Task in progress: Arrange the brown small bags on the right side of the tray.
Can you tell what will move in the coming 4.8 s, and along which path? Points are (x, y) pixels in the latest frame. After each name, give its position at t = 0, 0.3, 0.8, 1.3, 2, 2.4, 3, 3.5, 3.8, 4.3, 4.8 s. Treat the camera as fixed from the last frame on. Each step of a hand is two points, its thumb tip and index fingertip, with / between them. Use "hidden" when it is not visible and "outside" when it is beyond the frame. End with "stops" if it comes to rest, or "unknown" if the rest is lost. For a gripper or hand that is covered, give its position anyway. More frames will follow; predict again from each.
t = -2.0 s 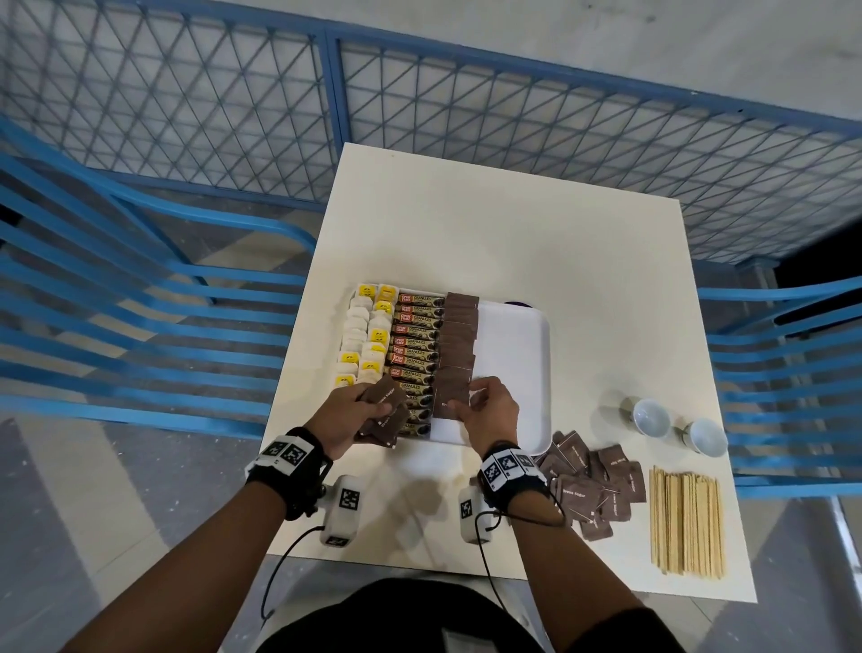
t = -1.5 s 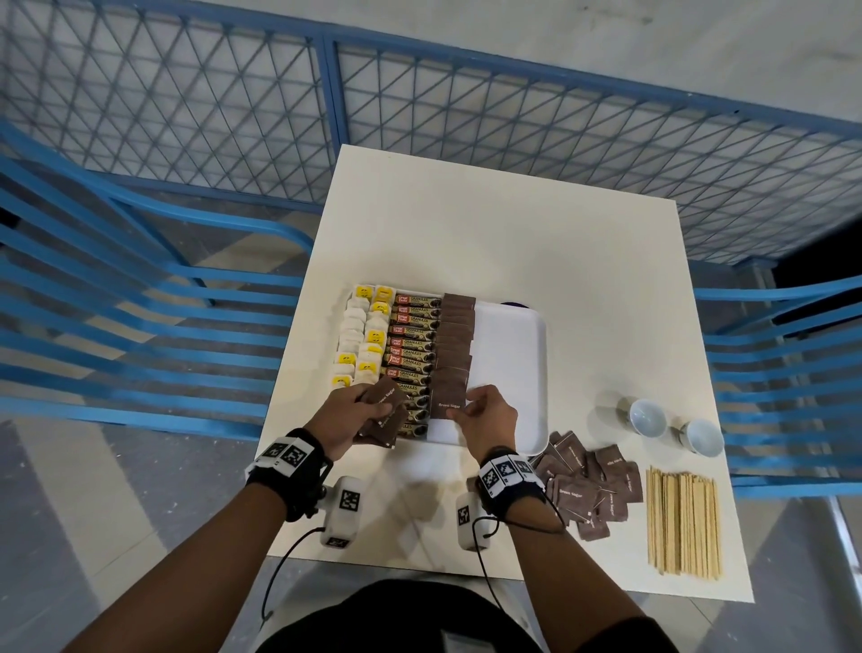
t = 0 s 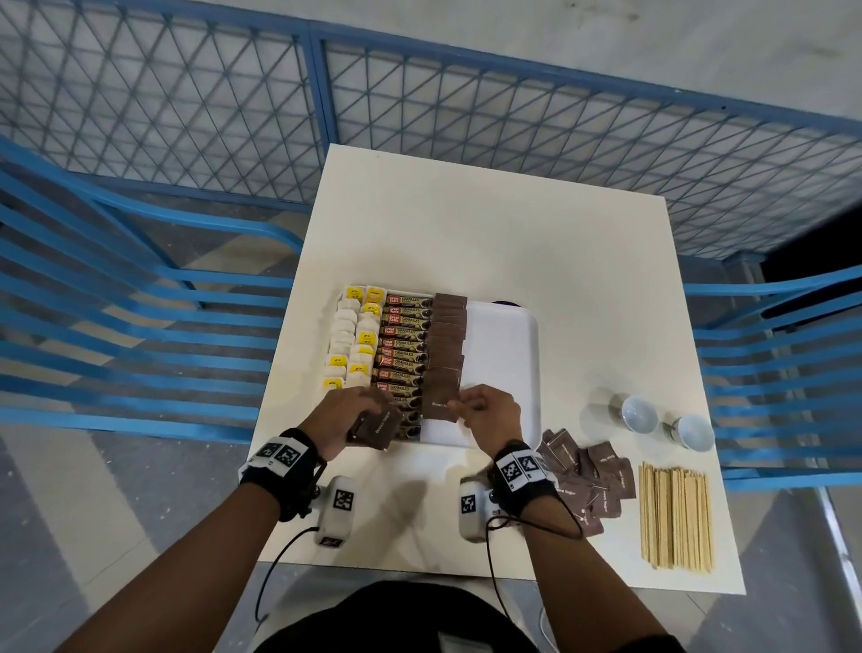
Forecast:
brown sachet: hidden hidden hidden hidden (414, 402) (427, 393) (437, 418) (436, 417) (435, 418) hidden hidden
brown sachet: hidden hidden hidden hidden hidden hidden hidden hidden hidden (407, 406) (435, 425)
left hand: (380, 409)/(392, 398) (375, 420)/(389, 404) (381, 421)/(392, 403) (391, 414)/(392, 404) (398, 389)/(400, 391) (404, 412)/(404, 400) (378, 414)/(386, 404) (376, 417)/(383, 402) (384, 414)/(384, 401) (385, 405)/(386, 403) (374, 424)/(379, 406)
right hand: (448, 404)/(459, 401) (447, 414)/(456, 413) (440, 417)/(459, 411) (435, 393)/(443, 393) (428, 388)/(434, 387) (438, 397)/(445, 389) (446, 419)/(454, 419) (440, 425)/(458, 415) (450, 406)/(465, 402) (422, 404)/(428, 398) (445, 425)/(452, 421)

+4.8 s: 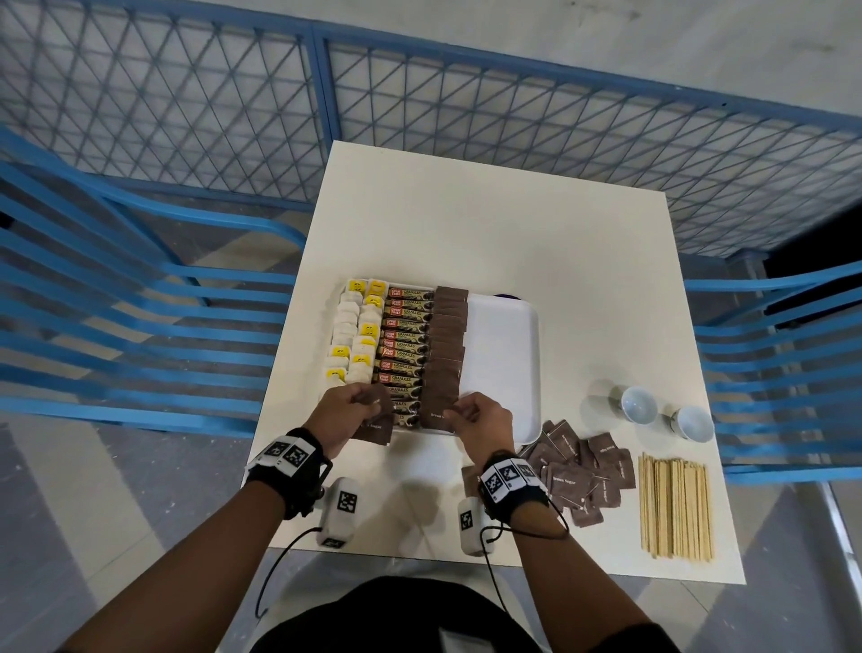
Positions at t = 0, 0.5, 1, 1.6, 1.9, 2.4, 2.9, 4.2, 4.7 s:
small stack of brown sachets: (376, 416) (379, 414) (369, 423) (375, 433) (374, 434) (373, 432) (376, 427) hidden hidden
brown sachet: hidden hidden (395, 404) (405, 399) (441, 407) (434, 418) stops
brown sachet: hidden hidden hidden hidden hidden hidden hidden (488, 343) (487, 302)
left hand: (376, 413)/(381, 396) (389, 404)/(386, 395) (383, 388)/(386, 388) (396, 411)/(394, 402) (387, 414)/(393, 400) (385, 413)/(387, 398) (386, 407)/(389, 393) (475, 351)/(469, 352) (452, 354)/(450, 360)
right hand: (446, 415)/(453, 411) (452, 398)/(459, 396) (407, 399)/(413, 398) (413, 402)/(420, 393) (446, 411)/(454, 405) (440, 423)/(452, 417) (446, 415)/(465, 404) (495, 346)/(500, 344) (491, 302)/(495, 298)

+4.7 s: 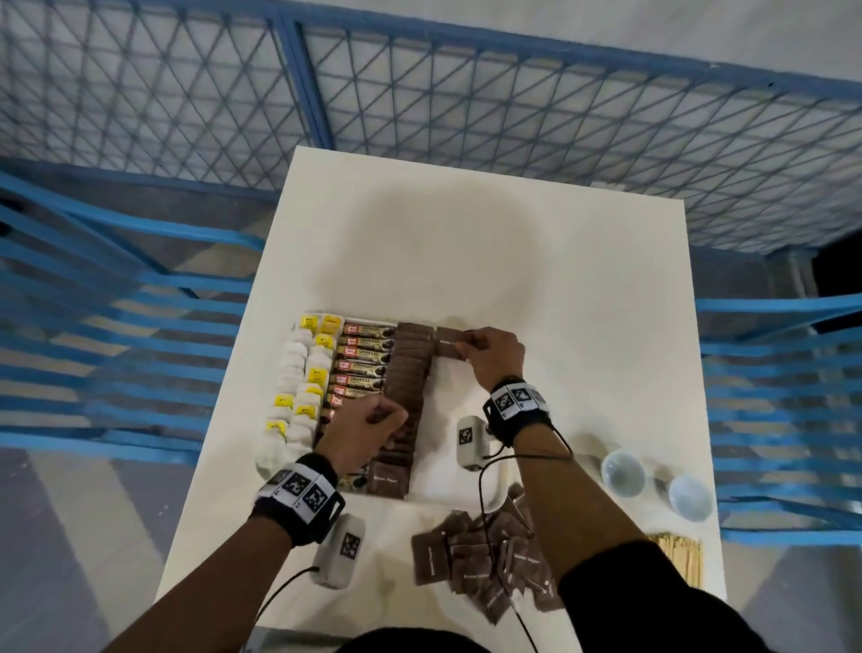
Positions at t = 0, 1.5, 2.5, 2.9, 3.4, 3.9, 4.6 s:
handful of brown sachets: hidden (505, 540) (513, 534) (496, 530) (492, 494) (432, 461) (376, 432)
left hand: (401, 412)/(401, 418) (471, 568)/(472, 530) (469, 557)/(479, 544) (471, 515)/(469, 518) (465, 499)/(484, 488) (435, 485)/(454, 465) (405, 440)/(410, 430)
right hand: (456, 344)/(463, 338) (518, 570)/(531, 511) (523, 558)/(523, 538) (543, 537)/(554, 520) (509, 488)/(514, 481) (452, 451)/(460, 452) (403, 456)/(425, 440)

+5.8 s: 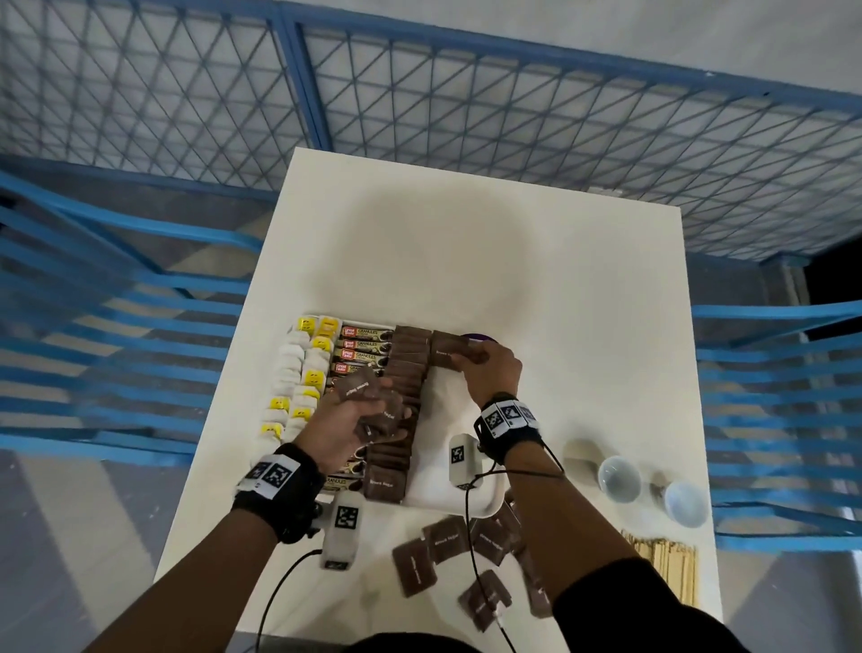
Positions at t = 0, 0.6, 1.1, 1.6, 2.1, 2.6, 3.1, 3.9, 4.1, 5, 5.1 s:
handful of brown sachets: (373, 403) (370, 397) (369, 394) (368, 408) (364, 406) (357, 405) (359, 401) (354, 401) (350, 401) stops
brown sachet: hidden hidden (393, 392) (404, 392) (446, 353) (444, 357) (444, 359) (442, 361) (442, 361) hidden hidden
brown sachet: hidden hidden hidden hidden hidden hidden hidden hidden (385, 404) (447, 364) (447, 365)
left hand: (382, 411)/(391, 388) (383, 395)/(389, 384) (383, 374)/(385, 374) (389, 401)/(389, 387) (376, 404)/(383, 392) (365, 407)/(374, 390) (364, 411)/(375, 390) (377, 404)/(381, 391) (373, 393)/(377, 389) (359, 400)/(373, 400) (356, 400)/(376, 407)
right hand: (453, 356)/(462, 350) (462, 349)/(470, 348) (408, 384)/(411, 385) (412, 383)/(417, 384) (452, 358)/(458, 358) (455, 363)/(466, 361) (451, 365)/(466, 363) (388, 397)/(393, 391) (394, 390)/(403, 389) (452, 367)/(459, 367) (453, 368)/(461, 368)

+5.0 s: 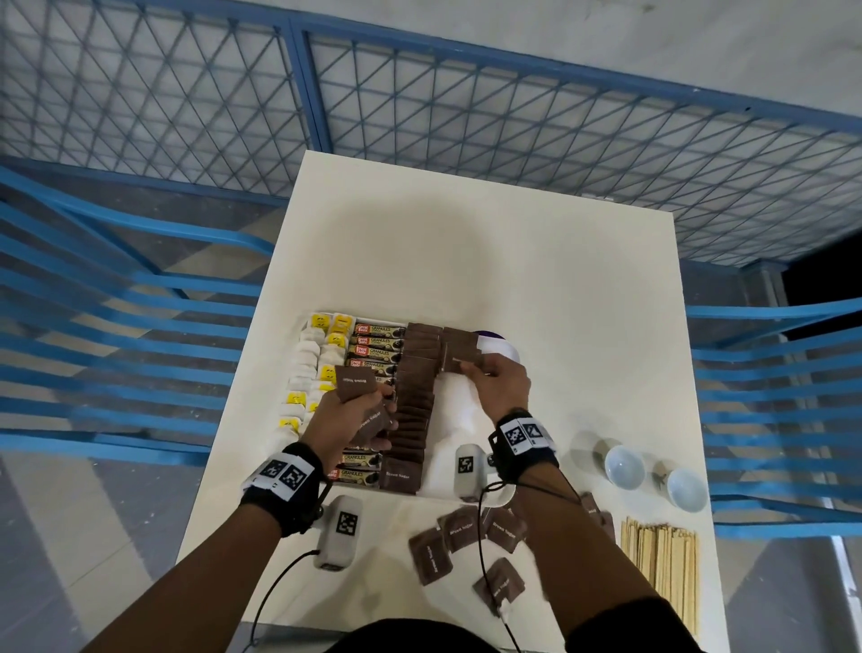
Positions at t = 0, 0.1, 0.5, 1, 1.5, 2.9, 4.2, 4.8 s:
handful of brown sachets: (364, 401) (366, 399) (376, 397) (386, 397) (378, 407) (364, 406) stops
brown sachet: hidden hidden hidden hidden (402, 372) (456, 369) stops
left hand: (378, 393)/(391, 393) (376, 393)/(394, 400) (378, 397)/(397, 403) (388, 397)/(407, 400) (396, 387)/(398, 387) (367, 413)/(383, 396) (367, 418)/(383, 395) (377, 415)/(381, 392)
right hand: (465, 362)/(471, 362) (465, 363)/(473, 364) (455, 361)/(472, 364) (449, 359)/(456, 360) (406, 383)/(417, 379) (462, 370)/(468, 372) stops

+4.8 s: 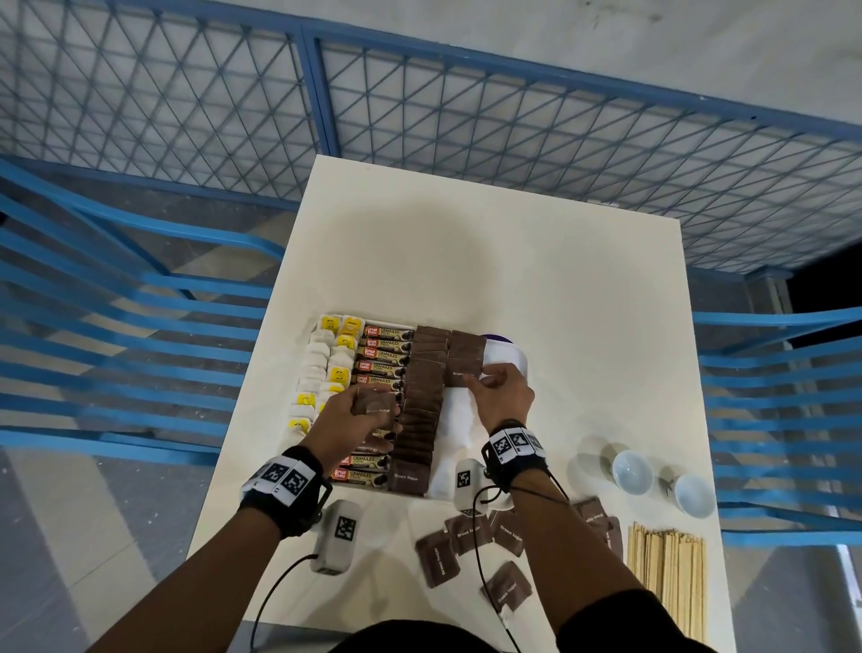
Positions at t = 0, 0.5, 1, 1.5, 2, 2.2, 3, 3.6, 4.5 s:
brown sachet: hidden hidden (417, 405) (463, 382) (462, 379) (462, 380) (463, 380) (463, 380) hidden
brown sachet: hidden hidden hidden hidden hidden hidden hidden (412, 408) (462, 389)
left hand: (386, 417)/(391, 394) (405, 403)/(407, 399) (402, 408)/(405, 409) (386, 423)/(399, 416) (382, 414)/(393, 407) (387, 410)/(393, 402) (406, 413)/(402, 402) (401, 418)/(401, 409) (368, 421)/(384, 409)
right hand: (464, 373)/(482, 373) (412, 401)/(416, 400) (428, 395)/(430, 394) (469, 385)/(475, 390) (462, 382)/(479, 378) (459, 380)/(478, 378) (407, 402)/(410, 397) (419, 407)/(423, 406) (460, 389)/(479, 385)

